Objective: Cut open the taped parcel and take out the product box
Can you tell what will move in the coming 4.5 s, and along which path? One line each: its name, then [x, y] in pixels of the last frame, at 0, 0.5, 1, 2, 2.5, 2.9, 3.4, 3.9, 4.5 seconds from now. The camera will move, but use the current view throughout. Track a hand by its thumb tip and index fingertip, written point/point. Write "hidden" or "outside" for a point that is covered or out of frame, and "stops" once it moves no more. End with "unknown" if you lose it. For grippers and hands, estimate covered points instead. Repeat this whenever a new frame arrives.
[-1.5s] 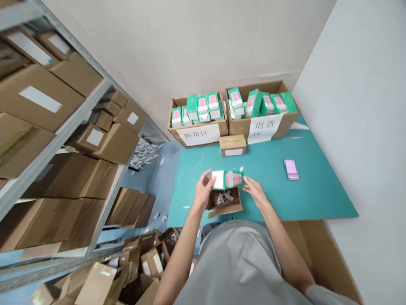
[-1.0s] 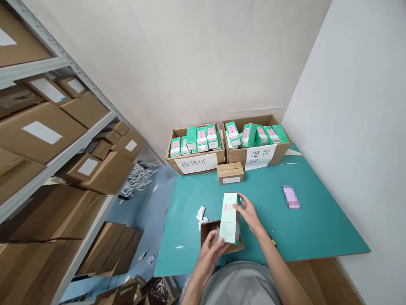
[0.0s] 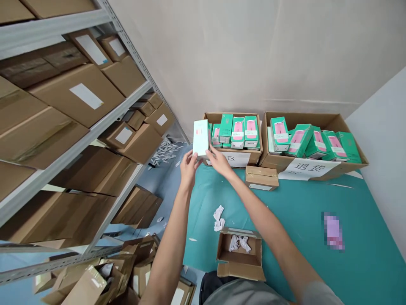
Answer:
green and white product box: [201, 138] [214, 137] stops
open small cardboard carton: [240, 254] [240, 254] [240, 254] [245, 249] [232, 243] [156, 297] outside hidden hidden
crumpled white paper scrap: [219, 219] [219, 219] [223, 213] [239, 252] [222, 251] outside hidden hidden hidden
left hand: [197, 152]/[195, 149] [208, 172]/[206, 168] [225, 223]/[226, 210] [224, 247]/[225, 237] unknown
right hand: [203, 150]/[205, 143] [247, 198]/[245, 194] [274, 243]/[273, 235] [270, 251]/[269, 244] [254, 248]/[249, 245] [172, 282]/[175, 277] outside outside [308, 257]/[304, 247]

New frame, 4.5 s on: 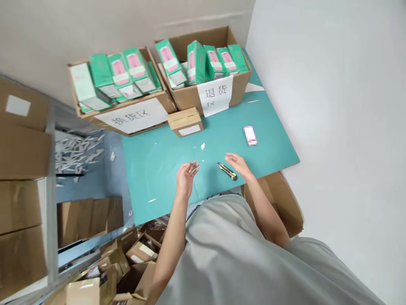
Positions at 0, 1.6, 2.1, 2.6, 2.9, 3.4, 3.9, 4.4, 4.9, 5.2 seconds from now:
taped brown parcel: [186, 123] [183, 126] [189, 178] [195, 184] [193, 181] [191, 178] [194, 173] [192, 177] [192, 180] [189, 174]
left hand: [189, 164]/[189, 166] [178, 135]/[175, 132] [175, 193]/[172, 185] [173, 196]/[175, 191] [174, 197]/[178, 194] [168, 188]/[171, 184] [177, 192]/[178, 185] [175, 190]/[174, 183] [178, 198]/[180, 191] [174, 193]/[176, 188]

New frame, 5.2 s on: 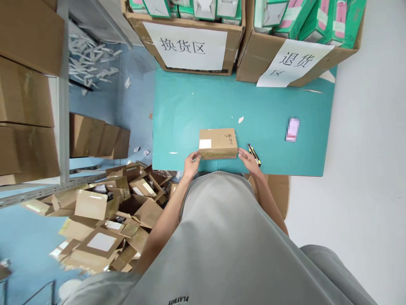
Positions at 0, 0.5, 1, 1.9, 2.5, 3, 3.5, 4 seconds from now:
taped brown parcel: [218, 143] [219, 149] [219, 149] [220, 150] [216, 149] [220, 150] [235, 154] [229, 152]
left hand: [200, 155]/[201, 151] [198, 155]/[199, 149] [202, 160]/[204, 153] [202, 163]/[205, 157] [198, 150]/[197, 145] [203, 149]/[202, 148] [249, 155]/[248, 153] [228, 152]/[226, 150]
right hand: [236, 153]/[235, 146] [239, 153]/[237, 147] [234, 156]/[233, 150] [235, 160]/[233, 154] [233, 152]/[233, 151] [236, 152]/[235, 151] unknown

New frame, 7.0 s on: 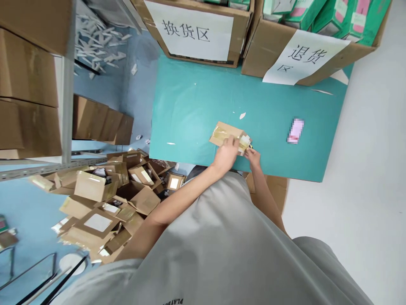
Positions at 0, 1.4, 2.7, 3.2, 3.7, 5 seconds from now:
taped brown parcel: [230, 139] [190, 135] [210, 142] [214, 137] [214, 142] [218, 139]
left hand: [232, 148]/[237, 143] [179, 135]/[179, 135] [193, 133]/[193, 132] [198, 138]/[198, 133] [201, 131]/[198, 129] [200, 140]/[201, 134]

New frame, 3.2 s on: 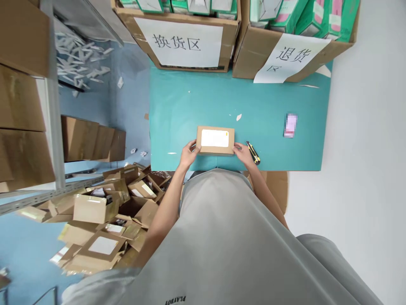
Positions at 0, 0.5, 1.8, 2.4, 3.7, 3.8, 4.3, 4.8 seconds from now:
yellow and black utility knife: [253, 152] [253, 152] [251, 150] [241, 140] [217, 140] [217, 140] [248, 143] [250, 147]
left hand: [200, 144]/[198, 139] [201, 137]/[197, 135] [202, 145]/[201, 139] [205, 145]/[205, 134] stops
right hand: [230, 144]/[230, 144] [233, 137]/[229, 140] [251, 155]/[253, 151] [240, 141]/[242, 139] [212, 144]/[215, 142] [213, 143]/[215, 141] [236, 145]/[235, 147] [247, 149]/[246, 148]

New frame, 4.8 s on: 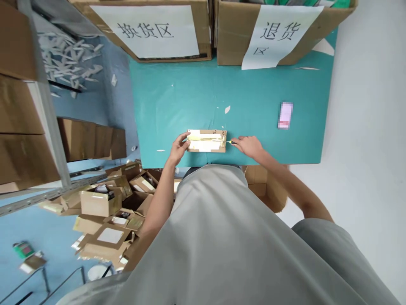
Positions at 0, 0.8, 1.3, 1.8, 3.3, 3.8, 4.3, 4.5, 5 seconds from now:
taped brown parcel: [207, 141] [198, 137] [204, 143] [204, 143] [203, 145] [206, 144] stops
yellow and black utility knife: [236, 142] [224, 143] [225, 138] [198, 151] [194, 153] [192, 154] [193, 153] [192, 152] [194, 157]
left hand: [191, 140]/[190, 133] [182, 138]/[180, 134] [190, 135]/[193, 133] [194, 136]/[195, 134] [191, 138]/[194, 140] [192, 139]/[195, 139] stops
right hand: [233, 144]/[233, 143] [215, 140]/[219, 140] [217, 140]/[223, 138] [198, 156]/[201, 147] [196, 164]/[199, 158] [191, 158]/[197, 154] [193, 158]/[198, 152] [192, 157]/[196, 153] [196, 166]/[198, 162]

